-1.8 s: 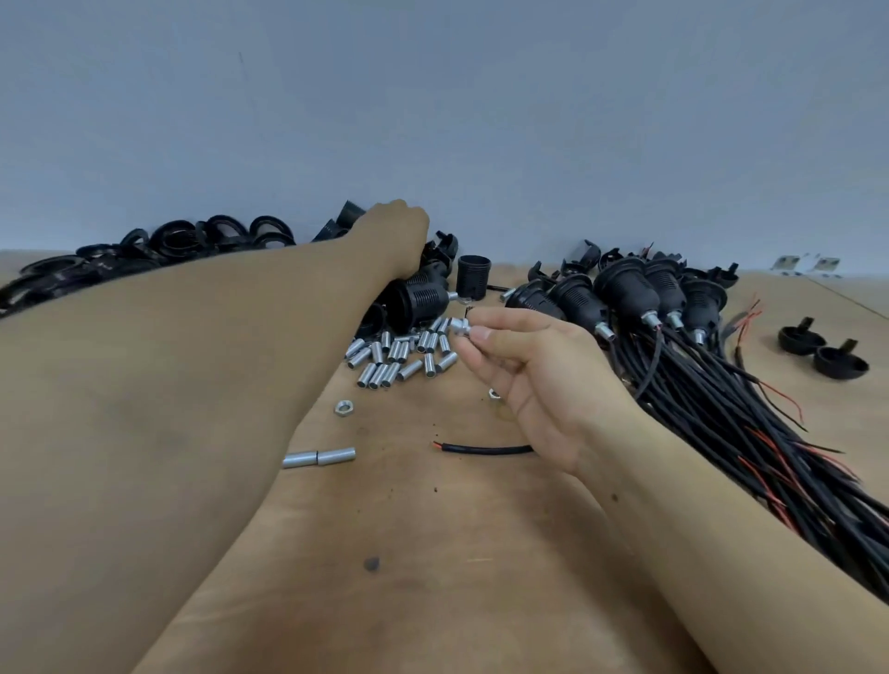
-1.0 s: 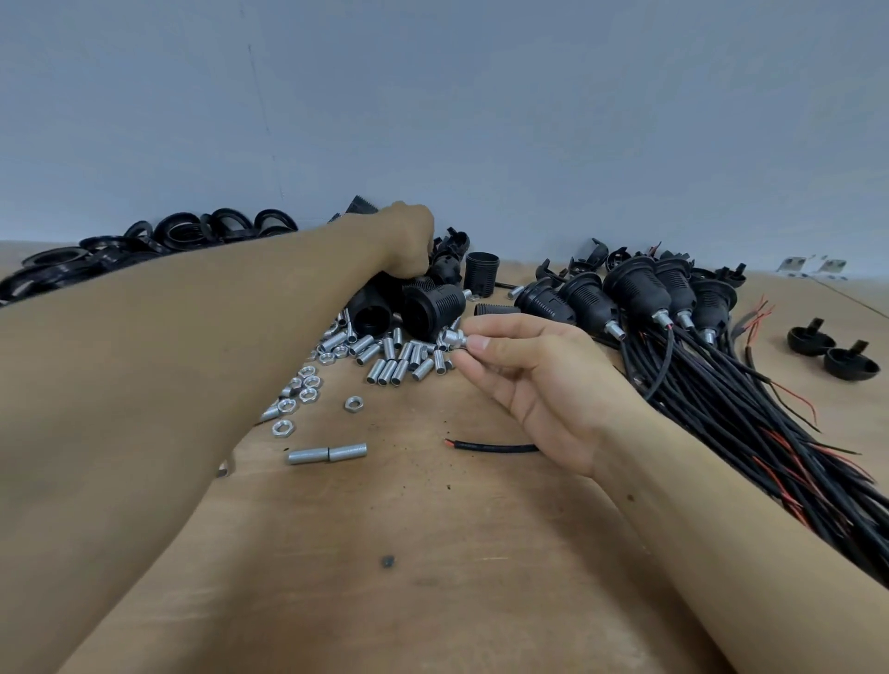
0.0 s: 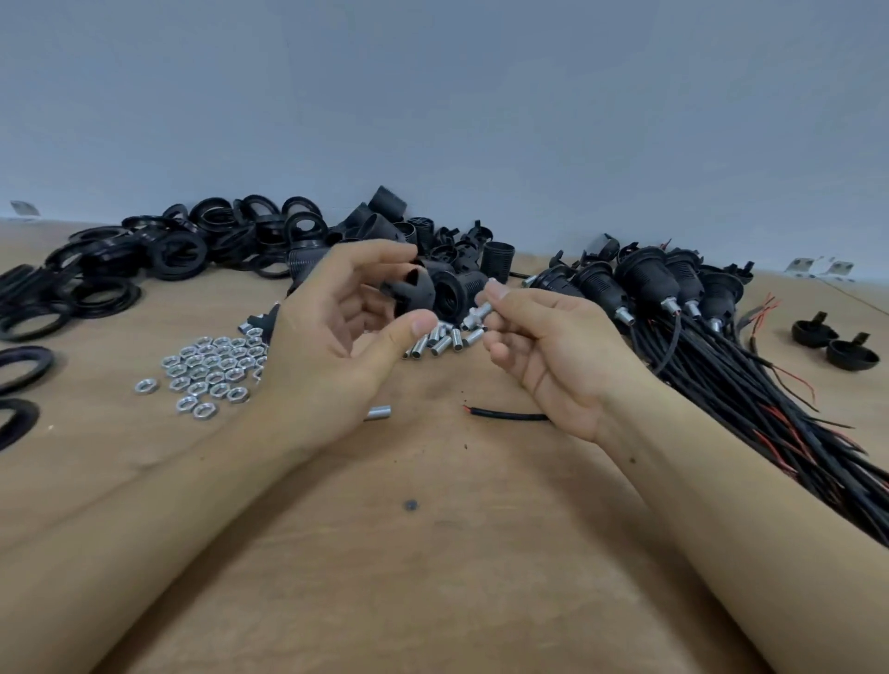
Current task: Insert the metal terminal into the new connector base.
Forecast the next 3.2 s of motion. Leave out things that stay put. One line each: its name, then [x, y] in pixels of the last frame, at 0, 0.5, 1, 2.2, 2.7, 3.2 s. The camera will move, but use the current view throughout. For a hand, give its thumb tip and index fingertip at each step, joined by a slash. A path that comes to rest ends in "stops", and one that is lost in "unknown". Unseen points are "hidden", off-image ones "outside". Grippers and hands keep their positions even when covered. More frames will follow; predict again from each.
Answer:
threaded metal terminal with nut: [476, 315] [451, 298] [438, 307] [443, 312] [443, 308] [451, 317]
black domed connector base: [413, 290] [415, 300] [406, 302] [416, 309] [415, 307] [422, 313]
left hand: [431, 319]/[415, 257] [429, 323]/[421, 269] [421, 324]/[416, 264] [436, 336]/[424, 274] [432, 332]/[421, 271] [435, 336]/[428, 277]
right hand: [484, 287]/[479, 305] [469, 291]/[464, 290] [459, 307]/[444, 304] [454, 298]/[455, 343] [455, 289]/[454, 328] [454, 278]/[454, 346]

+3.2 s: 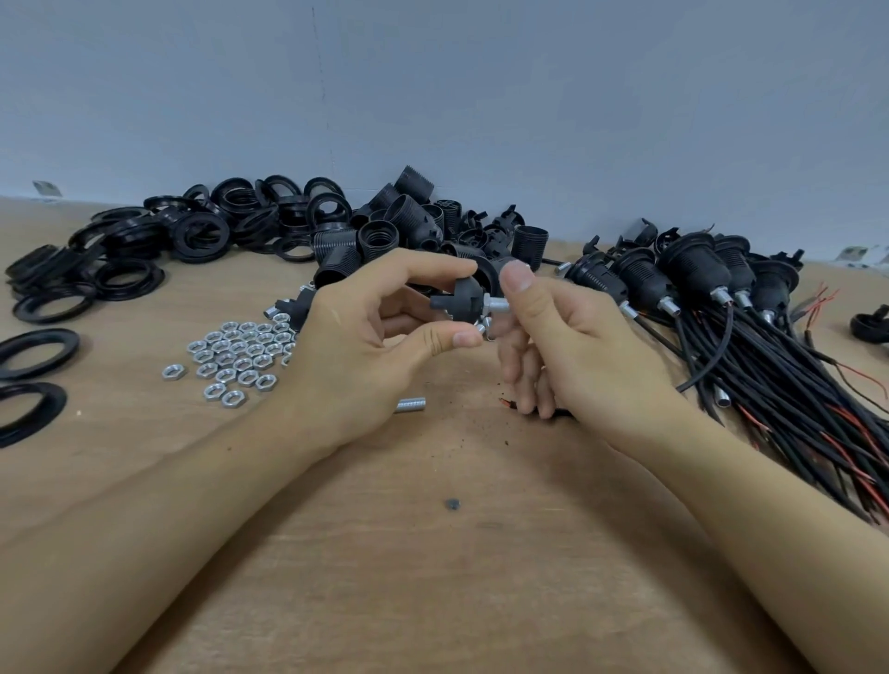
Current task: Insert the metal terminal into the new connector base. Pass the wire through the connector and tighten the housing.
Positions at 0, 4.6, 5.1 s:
black domed connector base: [465, 300] [463, 316] [455, 318]
left hand: [480, 326]/[472, 260] [487, 343]/[476, 287] [492, 337]/[457, 294]
right hand: [502, 262]/[497, 336] [744, 306]/[761, 313] [800, 203]/[763, 211]

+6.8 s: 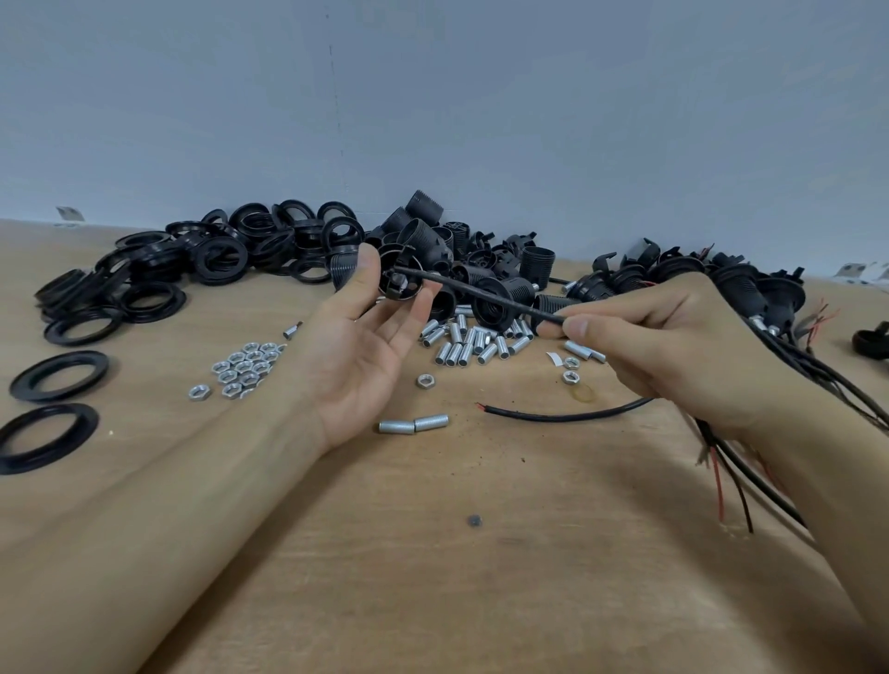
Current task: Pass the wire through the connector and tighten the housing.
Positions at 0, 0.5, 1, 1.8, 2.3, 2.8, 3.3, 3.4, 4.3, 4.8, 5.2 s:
threaded metal terminal with nut: hidden hidden [474, 299] [468, 289] [543, 298] [656, 374] [620, 414] [624, 415] hidden hidden hidden
black domed connector base: [399, 275] [413, 281] [510, 308] [500, 287] [569, 299] [638, 351] [601, 394] [606, 393] hidden hidden hidden
black cable with red and black leads: [569, 324] [571, 331] [585, 342] [469, 290] [481, 298] [701, 453] [666, 477] [666, 476] [590, 343] [589, 343] [580, 344]
black threaded socket housing: [360, 291] [360, 291] [360, 291] [360, 291] [360, 291] [353, 288] [350, 260] [367, 241] [457, 334] [460, 337] [467, 345]
left hand: [374, 241]/[406, 258] [402, 254]/[414, 259] [469, 306]/[479, 301] [471, 299]/[467, 296] [470, 299]/[492, 315] [371, 287]/[370, 253] [362, 273]/[354, 239] [350, 240]/[349, 221] [457, 270]/[463, 345] [459, 271]/[464, 348] [467, 278]/[463, 353]
right hand: [565, 321]/[543, 322] [566, 327]/[549, 340] [544, 306]/[530, 317] [569, 265]/[515, 258] [581, 257]/[555, 281] [613, 261]/[586, 332] [561, 313]/[536, 295] [558, 297]/[536, 297] [522, 326]/[526, 343] [512, 322]/[512, 347] [508, 327]/[522, 358]

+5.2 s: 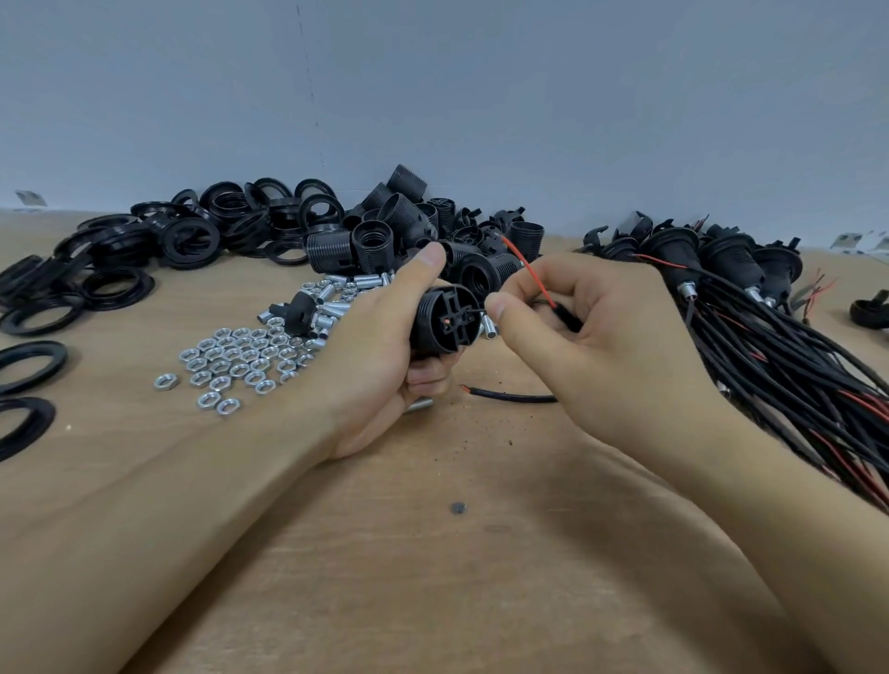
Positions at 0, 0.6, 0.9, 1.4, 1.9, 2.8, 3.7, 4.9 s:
black cable with red and black leads: [568, 318] [542, 325] [491, 262] [452, 323] [455, 320] [458, 325] hidden [678, 464]
black threaded socket housing: [444, 321] [441, 330] [436, 321] [432, 324] [433, 326] [437, 331] [435, 331] [425, 313]
left hand: [447, 251]/[444, 331] [444, 257]/[446, 341] [440, 248]/[436, 333] [439, 252]/[446, 339] [445, 255]/[445, 334] [452, 259]/[449, 338] [425, 259]/[437, 322] [428, 250]/[426, 297]
right hand: [491, 301]/[506, 334] [472, 312]/[483, 327] [496, 273]/[459, 262] [483, 301]/[475, 308] [477, 309]/[475, 322] [481, 320]/[476, 345] [465, 335]/[471, 350] [562, 444]/[526, 380]

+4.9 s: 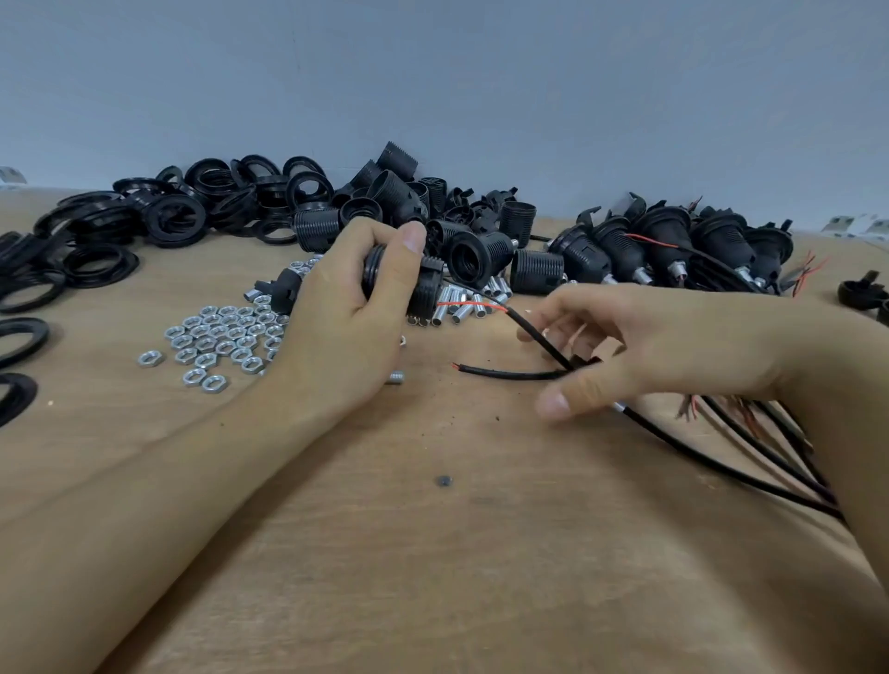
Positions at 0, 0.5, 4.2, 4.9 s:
threaded metal terminal with nut: [618, 406] [561, 287] [507, 323] [502, 340]
black domed connector base: [588, 372] [532, 289] [471, 321] [468, 340]
black cable with red and black leads: [660, 435] [643, 380] [534, 324] [532, 343]
black threaded socket housing: [407, 282] [421, 285] [414, 321] [425, 338]
left hand: [414, 223]/[412, 271] [438, 239]/[434, 256] [364, 213]/[407, 308] [397, 238]/[404, 339]
right hand: [546, 417]/[513, 356] [512, 335]/[501, 269] [450, 360]/[445, 294] [442, 380]/[449, 343]

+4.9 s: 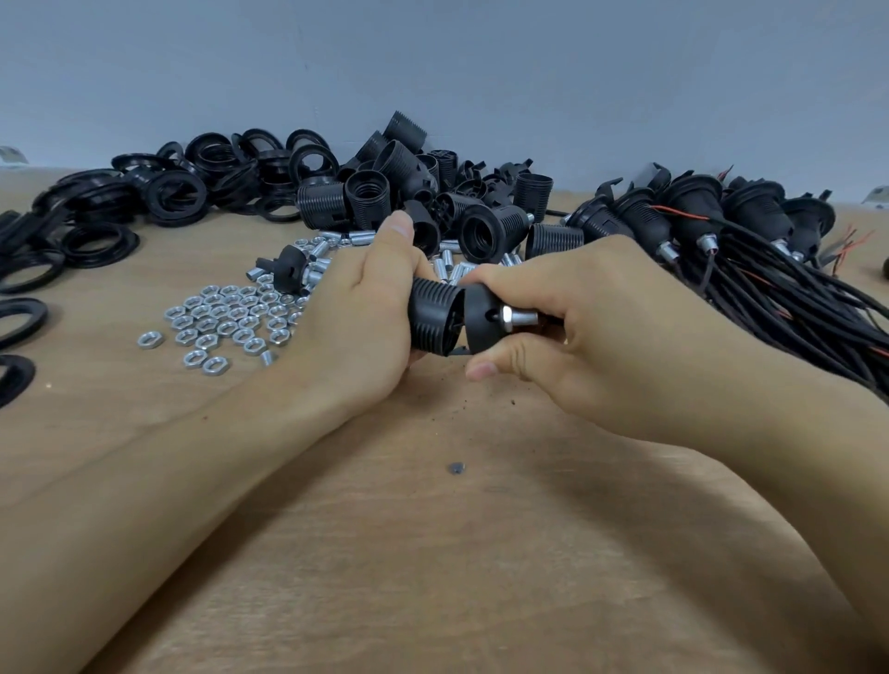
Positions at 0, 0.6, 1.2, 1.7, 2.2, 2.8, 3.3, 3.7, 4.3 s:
threaded metal terminal with nut: [520, 318] [525, 315] [494, 323] [505, 281] [617, 223] [580, 248] [560, 263] [591, 250] [634, 232]
black domed connector base: [482, 318] [484, 317] [458, 319] [479, 282] [587, 204] [550, 238] [529, 254] [573, 209] [621, 208]
black cable with red and black leads: [551, 321] [571, 322] hidden hidden hidden hidden hidden hidden hidden
black threaded socket housing: [435, 317] [440, 323] [422, 319] [436, 286] [540, 187] [500, 229] [479, 251] [527, 194] [585, 187]
left hand: [405, 208]/[413, 317] [421, 228]/[428, 312] [377, 219]/[404, 306] [395, 169]/[464, 268] [307, 246]/[299, 220] [381, 281]/[383, 281] [367, 293]/[379, 295] [332, 271]/[344, 235] [338, 233]/[285, 218]
right hand: [455, 362]/[461, 322] [456, 361]/[436, 330] [423, 356]/[458, 327] [433, 319]/[421, 231] [540, 215]/[557, 174] [503, 260]/[512, 209] [487, 278]/[492, 225] [530, 220]/[539, 184] [580, 202]/[595, 184]

